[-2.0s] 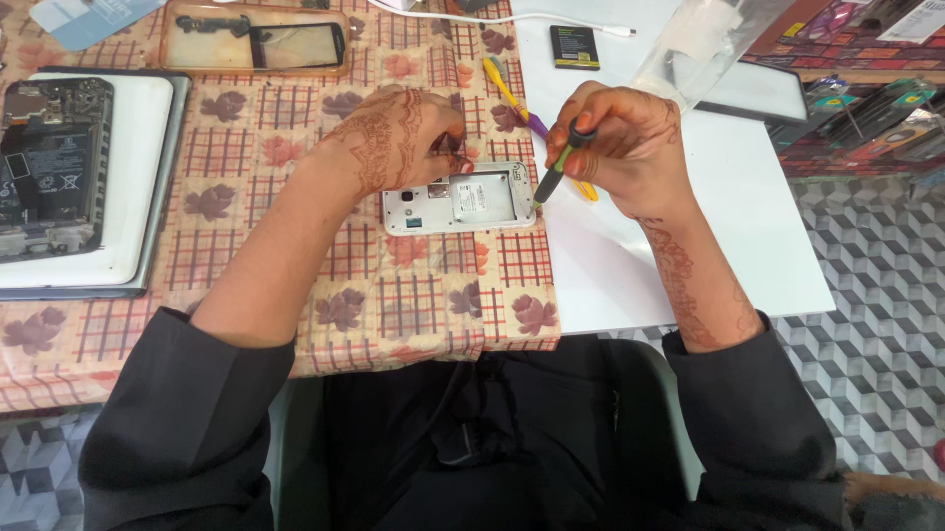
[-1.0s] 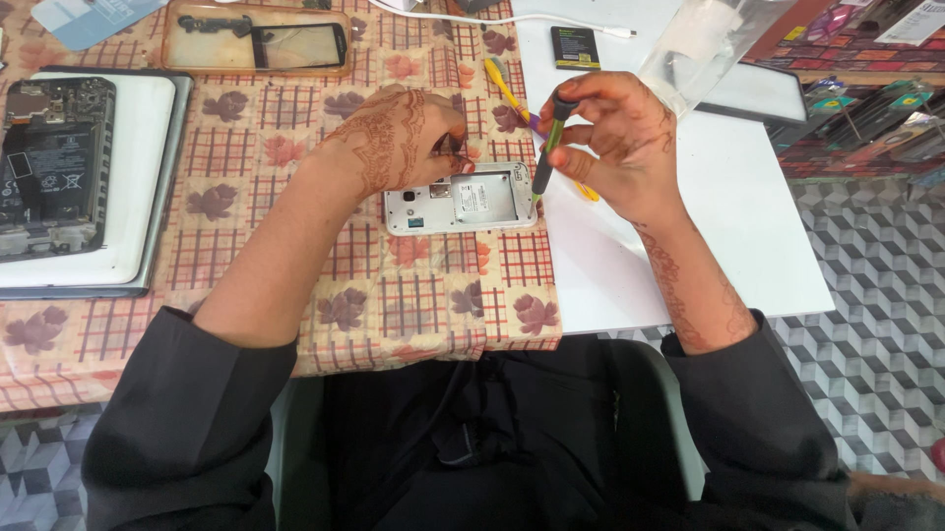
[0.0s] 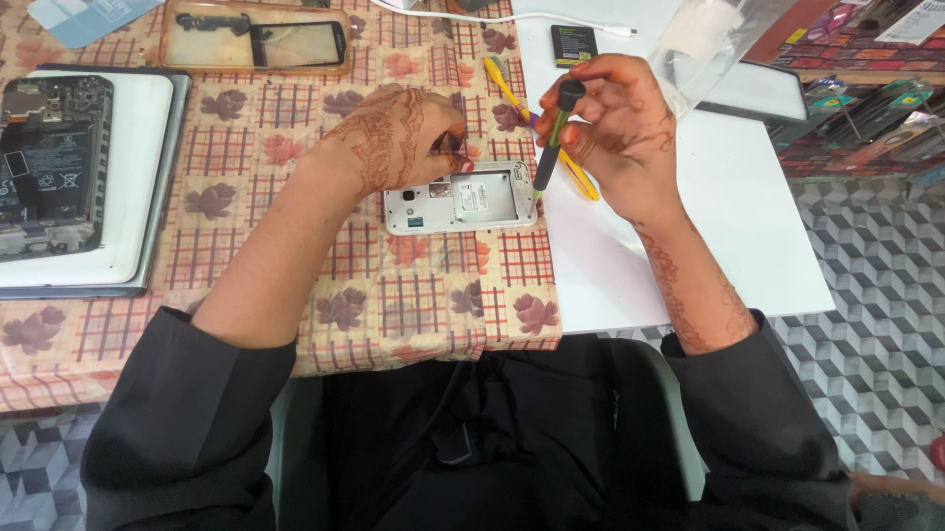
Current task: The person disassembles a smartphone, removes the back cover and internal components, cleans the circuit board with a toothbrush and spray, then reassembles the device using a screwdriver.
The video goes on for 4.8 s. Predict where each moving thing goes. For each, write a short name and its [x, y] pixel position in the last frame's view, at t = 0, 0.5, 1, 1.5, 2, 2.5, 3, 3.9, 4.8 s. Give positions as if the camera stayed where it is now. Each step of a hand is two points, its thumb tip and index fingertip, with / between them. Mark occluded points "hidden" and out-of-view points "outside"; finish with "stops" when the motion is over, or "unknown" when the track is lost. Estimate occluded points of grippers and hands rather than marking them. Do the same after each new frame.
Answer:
black and green screwdriver: [554, 143] [553, 146] [559, 146] [558, 147] [562, 148] [564, 147] [566, 145] [593, 120] [581, 136]
left hand: [458, 168]/[441, 147] [462, 169]/[442, 148] [470, 166]/[462, 141] [511, 236]/[527, 199] [512, 235]/[526, 200] [514, 235]/[526, 202] [516, 234]/[526, 205] [353, 112]/[359, 113] [354, 121]/[345, 109]
right hand: [559, 132]/[578, 76] [556, 148]/[575, 89] [552, 132]/[586, 77] [562, 129]/[585, 93] [570, 129]/[598, 98] [570, 129]/[597, 100] [575, 127]/[604, 96] [604, 87]/[622, 56] [566, 133]/[552, 112]

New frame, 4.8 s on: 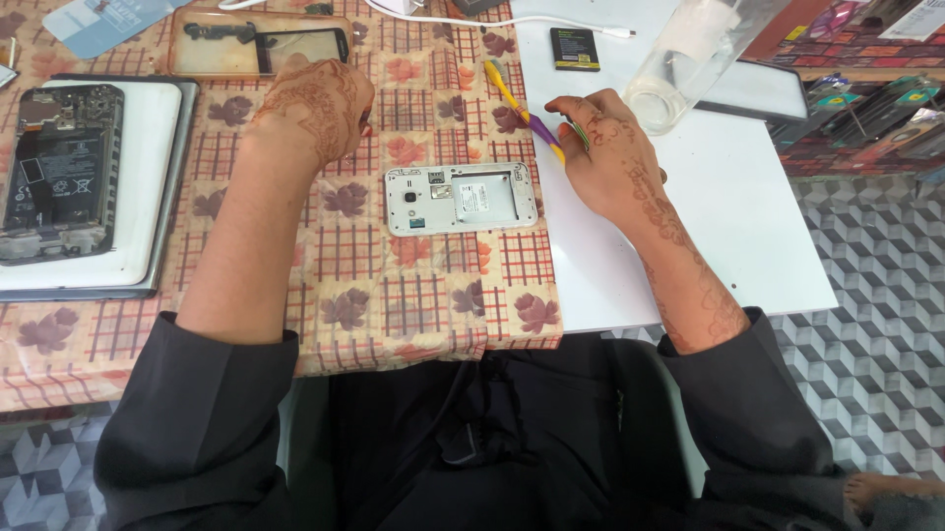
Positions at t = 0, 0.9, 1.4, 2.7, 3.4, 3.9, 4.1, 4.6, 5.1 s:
left hand: [354, 121]/[345, 108] [337, 149]/[337, 119] [339, 161]/[345, 114] [301, 160]/[304, 118] [315, 157]/[320, 119] [311, 153]/[319, 110] [312, 152]/[319, 110] [307, 156]/[318, 113] [329, 157]/[320, 116]
right hand: [565, 130]/[551, 109] [560, 134]/[555, 117] [556, 133]/[554, 119] [535, 132]/[536, 122] [507, 173]/[510, 142] [506, 246]/[494, 161] [503, 247]/[498, 165] [500, 244]/[503, 152] [500, 234]/[503, 143]

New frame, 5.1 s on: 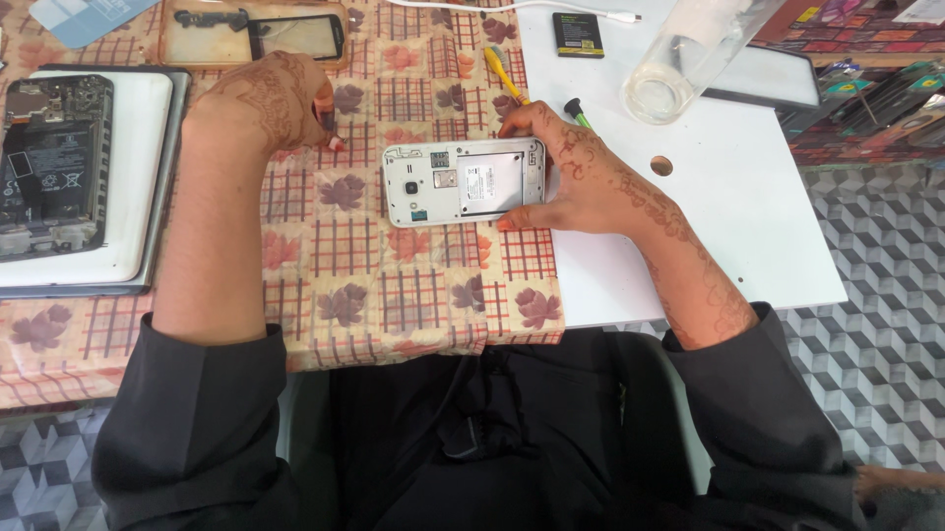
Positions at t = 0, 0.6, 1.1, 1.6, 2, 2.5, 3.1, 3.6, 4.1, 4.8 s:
white phone back frame: [464, 183] [468, 182] [473, 176] [481, 171] [486, 169] [486, 165] [488, 139] [488, 140] [490, 137] [487, 146]
black smartphone body: [477, 183] [480, 182] [485, 176] [491, 176] [495, 177] [494, 174] [495, 153] stops
left hand: [328, 151]/[319, 109] [322, 145]/[319, 108] [438, 148]/[437, 134] [486, 179]/[489, 148] [487, 175]/[483, 156] [489, 168]/[493, 143] [490, 132]/[463, 95] [484, 131]/[462, 100] [488, 136]/[462, 101] [484, 135]/[454, 99]
right hand: [501, 229]/[504, 136] [506, 186]/[512, 137] [508, 170]/[515, 124] [507, 173]/[512, 136] [509, 168]/[512, 133] [509, 163]/[518, 127] [509, 143]/[528, 114] [504, 146]/[523, 113] [506, 142]/[531, 111] [517, 138]/[524, 118]

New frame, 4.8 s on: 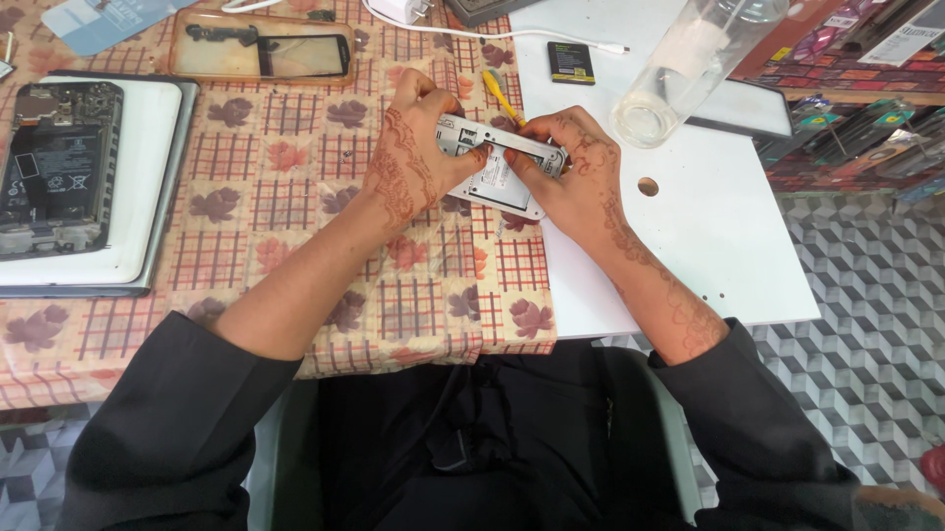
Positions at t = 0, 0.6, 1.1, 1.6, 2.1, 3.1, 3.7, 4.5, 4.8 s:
white phone back frame: [486, 162] [481, 175] [486, 171] [438, 76] [405, 157] [296, 228] [257, 193] stops
black smartphone body: [493, 174] [488, 189] [485, 190] [472, 191] [481, 205] [486, 212] stops
teal main circuit board: hidden hidden hidden [441, 175] [452, 181] [458, 179] [466, 173] [442, 147] hidden
left hand: [482, 151]/[454, 116] [479, 170]/[458, 127] [482, 162]/[464, 123] [420, 58]/[406, 37] [382, 142]/[391, 102] [246, 149]/[288, 163] [255, 136]/[261, 114] [447, 131]/[460, 115] [478, 218]/[461, 153]
right hand: [515, 155]/[522, 137] [518, 170]/[519, 147] [509, 166]/[529, 145] [483, 199]/[477, 164] [472, 225]/[481, 182] [470, 209]/[457, 151] [487, 186]/[479, 162] [520, 132]/[519, 130] [512, 140]/[512, 143]

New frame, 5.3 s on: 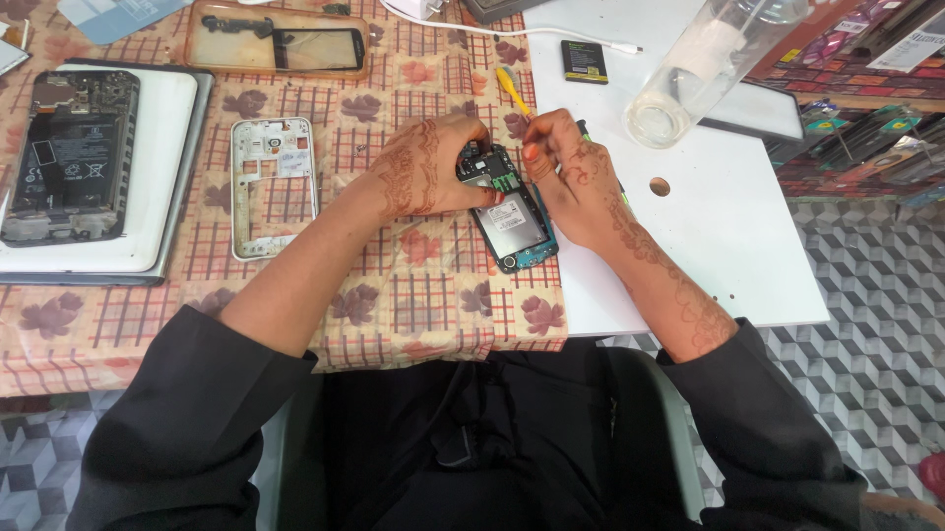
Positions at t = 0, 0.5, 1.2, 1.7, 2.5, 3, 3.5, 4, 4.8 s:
black smartphone body: [505, 208] [490, 184] [497, 177] [468, 181] [467, 179] [469, 179] [469, 179] [464, 185] [460, 183]
teal main circuit board: hidden hidden hidden hidden hidden [387, 193] [380, 211] stops
small teal board with flex cable: [532, 254] [535, 275] [535, 275] [535, 275] [544, 262] [551, 254] stops
yellow and purple toothbrush: [527, 114] [527, 114] [527, 114] [527, 114] [527, 114] [545, 127] [571, 106] [569, 156] [563, 160]
left hand: [495, 204]/[479, 150] [480, 178]/[470, 126] [487, 167]/[488, 102] [461, 168]/[464, 65] [465, 173]/[455, 59] [411, 230]/[423, 191] [425, 218]/[429, 143] [445, 207]/[429, 131] [443, 203]/[428, 129]
right hand: [523, 144]/[532, 137] [506, 182]/[526, 129] [521, 148]/[545, 119] [547, 143]/[550, 121] [526, 220]/[518, 176] [552, 150]/[538, 126] [581, 131]/[559, 90] [554, 154]/[525, 137] [566, 167]/[532, 151]

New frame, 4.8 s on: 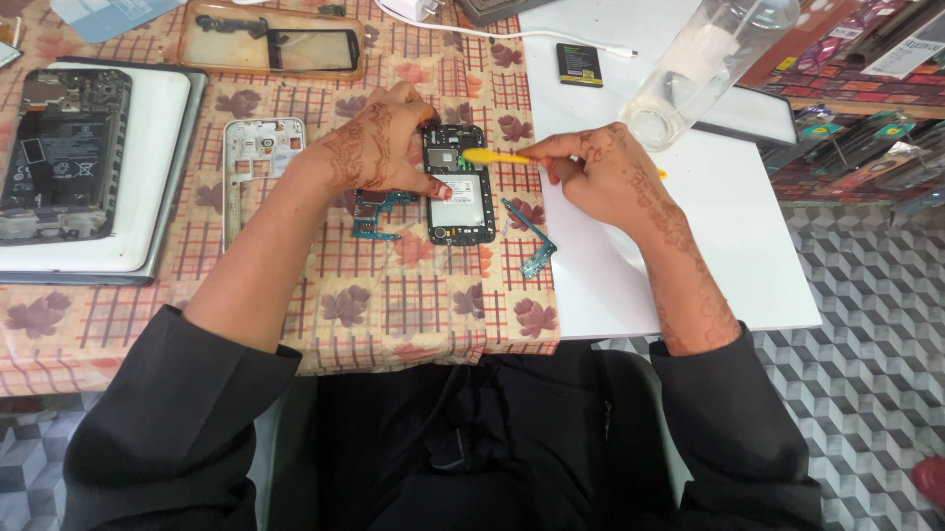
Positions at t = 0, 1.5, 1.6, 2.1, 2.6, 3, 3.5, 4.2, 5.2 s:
black smartphone body: [458, 184] [474, 149] stops
teal main circuit board: [375, 212] [462, 217] [464, 218] [473, 240] [479, 243] [483, 244] [483, 246] [490, 242] [492, 242]
yellow and purple toothbrush: [558, 162] [549, 145] [548, 136] [620, 182] [579, 215] [567, 208] [543, 215] [596, 215] [563, 204]
left hand: [441, 204]/[426, 130] [444, 233]/[489, 193] [442, 234]/[488, 190] [450, 254]/[497, 219] [444, 248]/[465, 226] [446, 247]/[461, 235] [444, 245]/[463, 230] [448, 248]/[469, 234] [449, 246]/[489, 194]
right hand: [564, 168]/[530, 152] [545, 176]/[519, 122] [556, 162]/[523, 114] [634, 203]/[614, 177] [599, 224]/[587, 213] [589, 216]/[581, 204] [564, 229]/[553, 214] [613, 223]/[608, 216] [584, 212]/[576, 200]

